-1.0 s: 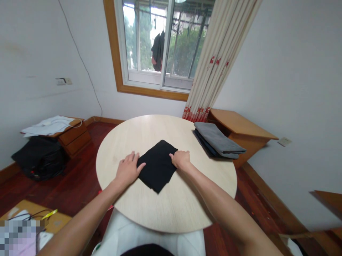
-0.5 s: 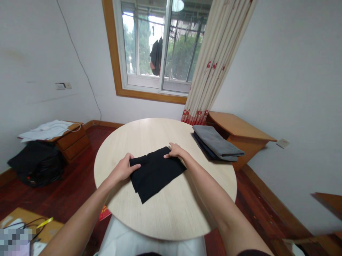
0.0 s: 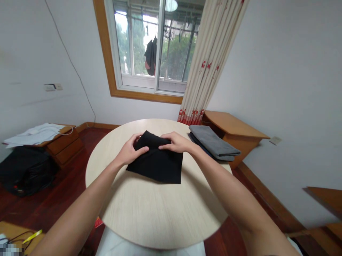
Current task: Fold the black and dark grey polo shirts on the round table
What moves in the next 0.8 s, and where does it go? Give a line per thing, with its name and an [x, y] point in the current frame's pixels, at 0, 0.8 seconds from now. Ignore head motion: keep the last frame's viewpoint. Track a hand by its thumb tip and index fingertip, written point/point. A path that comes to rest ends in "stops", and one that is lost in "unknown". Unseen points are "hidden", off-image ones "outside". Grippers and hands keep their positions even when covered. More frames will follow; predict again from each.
black polo shirt: [157, 159] [217, 131]
left hand: [149, 147]/[145, 136] [200, 109]/[199, 113]
right hand: [159, 149]/[161, 147] [221, 116]/[226, 116]

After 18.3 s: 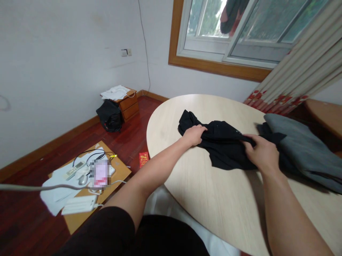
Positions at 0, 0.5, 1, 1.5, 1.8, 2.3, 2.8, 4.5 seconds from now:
black polo shirt: [224, 144] [229, 138] [235, 139] [223, 151] [224, 157] [224, 145] [215, 150] [187, 109]
left hand: [201, 141]/[209, 132] [197, 108]/[202, 109] [189, 104]/[191, 113] [204, 144]/[203, 127] [203, 132]/[207, 130] [196, 114]/[195, 109] [182, 150]/[185, 152] [164, 119]/[169, 118]
right hand: [242, 141]/[241, 136] [269, 134]/[268, 139] [292, 131]/[296, 129] [243, 143]/[241, 147] [231, 154]/[234, 154] [241, 140]/[250, 129] [226, 149]/[223, 146] [195, 104]/[196, 102]

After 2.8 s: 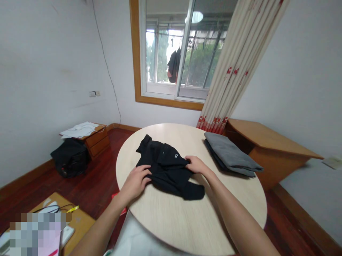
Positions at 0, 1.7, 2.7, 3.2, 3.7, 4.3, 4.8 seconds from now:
black polo shirt: [167, 168] [148, 132] [146, 130] [142, 136] stops
dark grey polo shirt: [231, 153] [231, 153] [231, 149] [227, 139] [179, 145] [176, 161] [174, 161]
left hand: [149, 176]/[153, 177] [132, 151]/[137, 148] [147, 147]/[145, 144] [170, 166]/[169, 161] [164, 153]/[159, 146] [163, 152]/[155, 146] [173, 164]/[160, 146]
right hand: [185, 165]/[183, 163] [159, 133]/[160, 131] [212, 152]/[219, 149] [232, 133]/[232, 129] [199, 133]/[198, 135] [190, 159]/[191, 151] [181, 169]/[181, 163]

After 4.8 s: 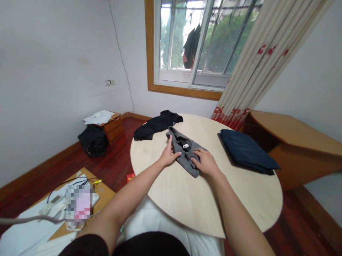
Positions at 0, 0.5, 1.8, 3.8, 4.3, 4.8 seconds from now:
dark grey polo shirt: [184, 151] [183, 151] [178, 157] [198, 149] [181, 160] [181, 162]
left hand: [183, 153]/[171, 135] [163, 140]/[162, 134] [174, 145]/[175, 141] [164, 127]/[161, 130] [169, 144]/[166, 135] [163, 164]/[164, 157]
right hand: [191, 158]/[191, 154] [219, 149]/[223, 144] [200, 152]/[203, 151] unknown

